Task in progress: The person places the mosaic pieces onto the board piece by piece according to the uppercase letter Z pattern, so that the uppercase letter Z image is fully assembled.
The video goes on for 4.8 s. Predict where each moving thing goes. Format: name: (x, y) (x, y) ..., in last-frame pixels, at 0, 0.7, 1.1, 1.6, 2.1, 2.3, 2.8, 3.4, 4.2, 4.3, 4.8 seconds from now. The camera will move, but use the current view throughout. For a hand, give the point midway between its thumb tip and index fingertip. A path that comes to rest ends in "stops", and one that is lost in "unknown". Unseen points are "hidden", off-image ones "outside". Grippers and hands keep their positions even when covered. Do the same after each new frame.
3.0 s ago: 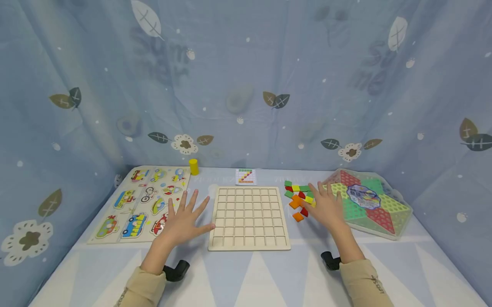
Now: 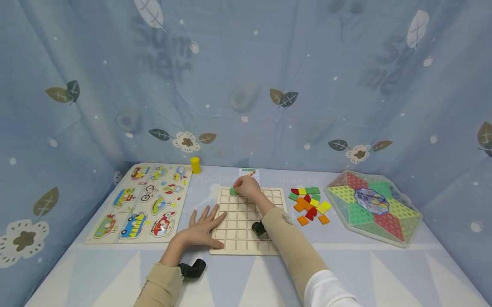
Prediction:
green square tile: (294, 197) (294, 197) (293, 196) (291, 196) (290, 194) (284, 193) (256, 188) (241, 192) stops
right hand: (231, 190) (248, 185) (272, 186) (288, 196) (287, 194) (282, 191) (252, 185) (239, 189) (253, 183) (259, 183) (295, 184)

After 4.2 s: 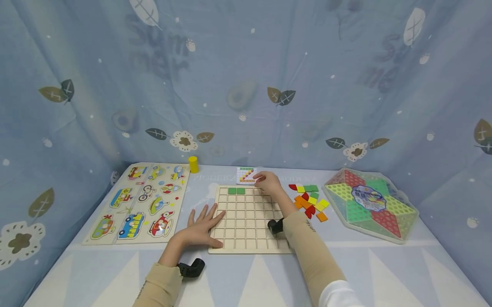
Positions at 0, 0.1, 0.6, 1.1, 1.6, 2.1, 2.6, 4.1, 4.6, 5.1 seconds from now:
green square tile: (307, 188) (307, 188) hidden hidden hidden (277, 183) (253, 188) (249, 191) stops
green square tile: (314, 188) (314, 188) (314, 188) (314, 188) (314, 188) (314, 188) (314, 188) hidden hidden (282, 186)
right hand: (251, 182) (258, 182) (294, 182) (298, 187) (295, 186) (274, 182) (251, 187) (296, 186) (300, 183) (281, 178)

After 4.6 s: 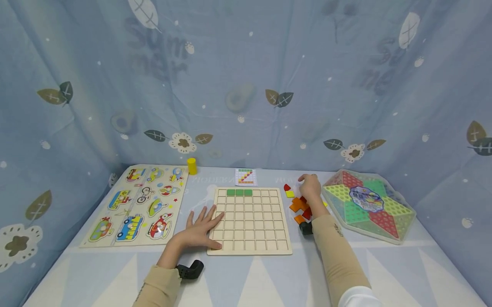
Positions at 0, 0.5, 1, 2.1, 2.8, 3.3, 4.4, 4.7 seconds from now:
green square tile: hidden (281, 187) (259, 191) stops
green square tile: (315, 198) (315, 198) (315, 198) (315, 198) hidden hidden (268, 189) (265, 192)
right hand: (299, 184) (279, 179) (256, 186) (275, 186) (299, 191) (302, 193) (266, 186) (264, 190)

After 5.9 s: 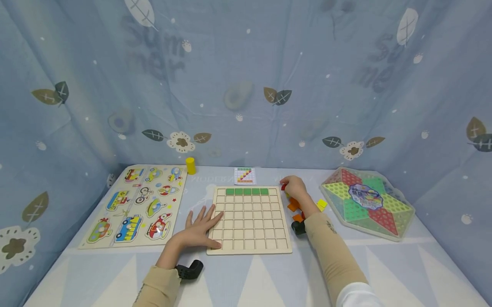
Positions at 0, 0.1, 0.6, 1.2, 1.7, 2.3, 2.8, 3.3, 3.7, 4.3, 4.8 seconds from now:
red quarter-circle tile: (284, 187) (284, 186) (282, 183) (268, 192) (266, 198) stops
yellow square tile: (291, 193) (291, 193) (291, 193) (291, 193) (291, 193) (291, 193) (291, 193) (291, 193) (292, 193) (267, 189) (256, 196)
right hand: (282, 187) (282, 187) (280, 185) (264, 189) (263, 194) (263, 196) (267, 192) (288, 191) (290, 194) (266, 188) (255, 194)

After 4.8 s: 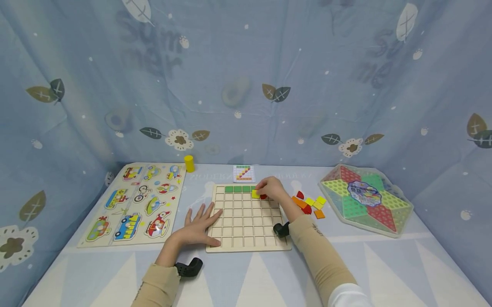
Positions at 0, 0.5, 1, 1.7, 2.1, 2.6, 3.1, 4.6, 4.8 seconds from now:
red quarter-circle tile: (301, 195) (301, 195) (299, 194) (298, 193) (282, 194) (257, 203) stops
yellow square tile: (310, 201) (310, 201) (310, 201) (310, 201) (310, 201) (310, 201) (310, 201) hidden (291, 194)
right hand: (254, 192) (254, 195) (271, 188) (296, 190) (279, 190) (256, 200) (254, 201) (298, 196) (286, 191)

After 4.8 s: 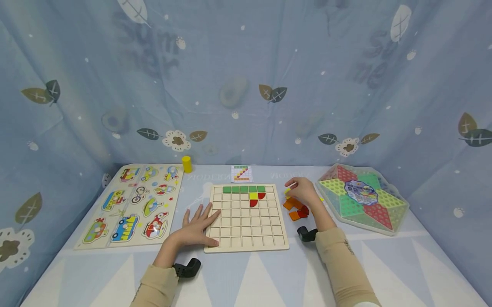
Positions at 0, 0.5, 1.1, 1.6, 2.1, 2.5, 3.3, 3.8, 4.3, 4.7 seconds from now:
yellow square tile: (288, 194) (251, 196) (245, 203) stops
red quarter-circle tile: (305, 210) (305, 210) (305, 210) (305, 210) (305, 210) (294, 207) (271, 202) (245, 211) stops
right hand: (284, 191) (251, 196) (241, 202) (258, 195) (288, 196) (297, 206) (263, 204) (243, 208) (242, 209) (259, 200)

